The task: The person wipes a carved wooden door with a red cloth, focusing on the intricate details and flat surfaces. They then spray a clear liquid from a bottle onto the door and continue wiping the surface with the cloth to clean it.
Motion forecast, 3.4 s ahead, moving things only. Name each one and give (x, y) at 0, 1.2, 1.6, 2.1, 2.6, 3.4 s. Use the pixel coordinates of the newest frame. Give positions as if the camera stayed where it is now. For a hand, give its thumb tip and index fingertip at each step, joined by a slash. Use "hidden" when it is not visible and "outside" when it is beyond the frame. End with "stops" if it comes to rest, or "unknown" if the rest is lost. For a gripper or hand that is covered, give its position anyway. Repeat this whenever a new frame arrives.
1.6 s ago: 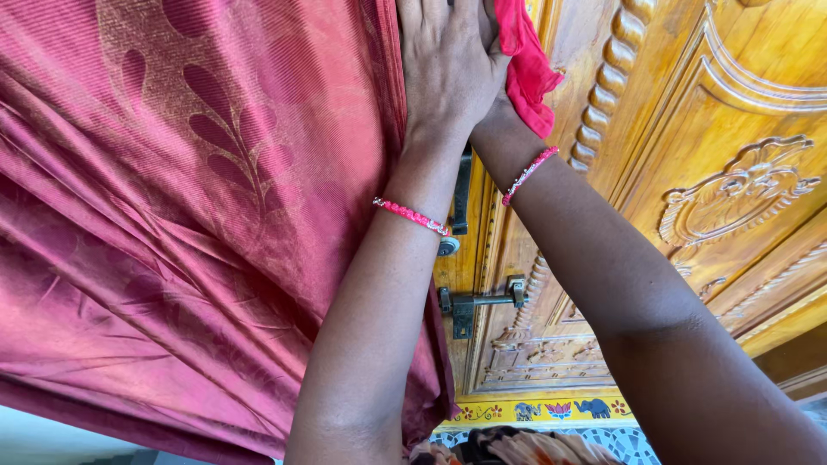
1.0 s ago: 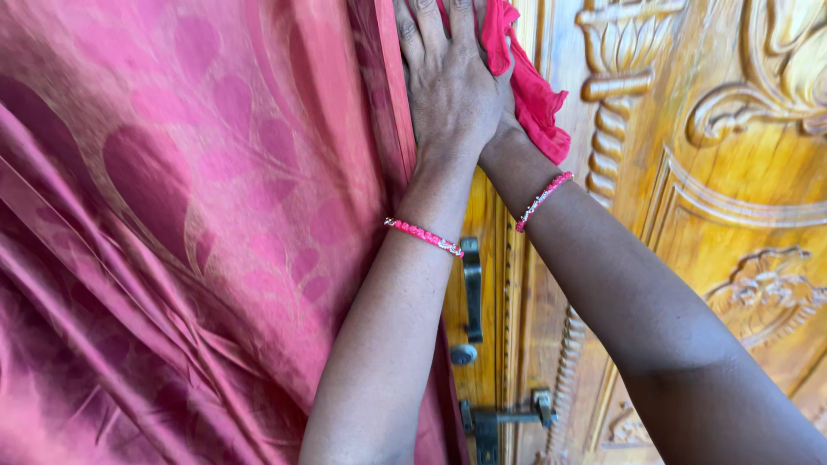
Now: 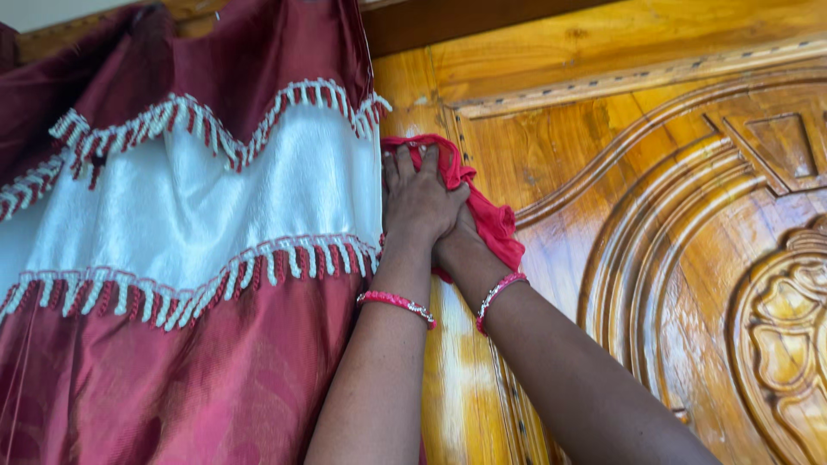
red cloth: (456, 196) (462, 266) (471, 322) (474, 400) outside outside
left hand: (466, 188)/(427, 140) (486, 272)/(441, 211) (504, 339)/(449, 267) (518, 439)/(466, 349) outside/(479, 423) outside
right hand: (400, 214)/(386, 170) (414, 298)/(405, 248) (422, 351)/(414, 296) (427, 425)/(435, 374) outside/(470, 444) outside

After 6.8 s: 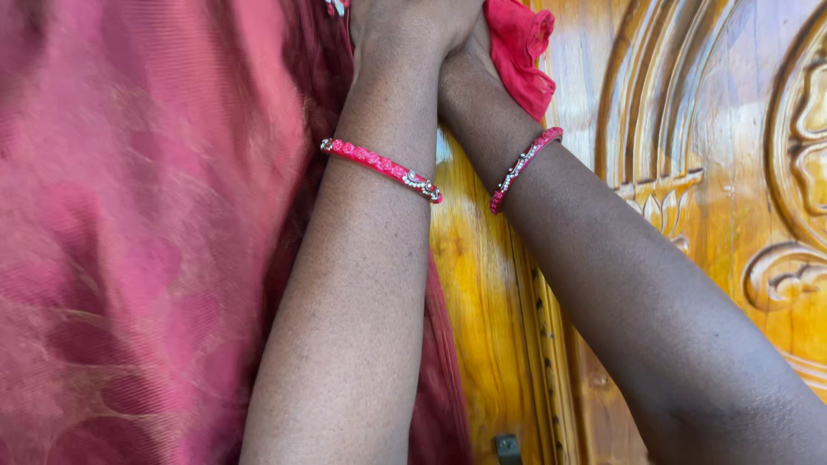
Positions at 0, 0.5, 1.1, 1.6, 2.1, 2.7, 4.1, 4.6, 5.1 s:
red cloth: (514, 45) (522, 158) (512, 243) (499, 307) (541, 341) outside outside outside outside
right hand: (408, 43)/(400, 40) (444, 127)/(421, 125) (479, 222)/(449, 204) (498, 323)/(465, 288) (549, 335)/(499, 315) outside outside unknown

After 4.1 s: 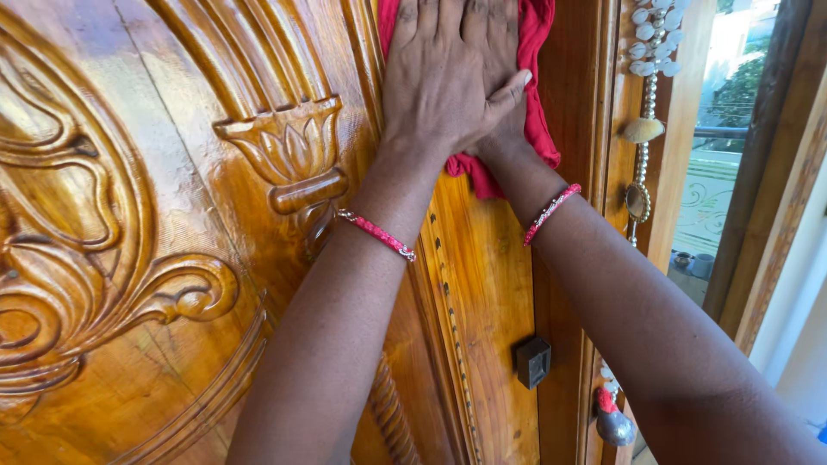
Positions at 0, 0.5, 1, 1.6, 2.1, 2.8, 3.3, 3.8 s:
red cloth: (498, 71) (491, 105) (487, 127) (490, 189) (499, 258) (469, 59) outside outside

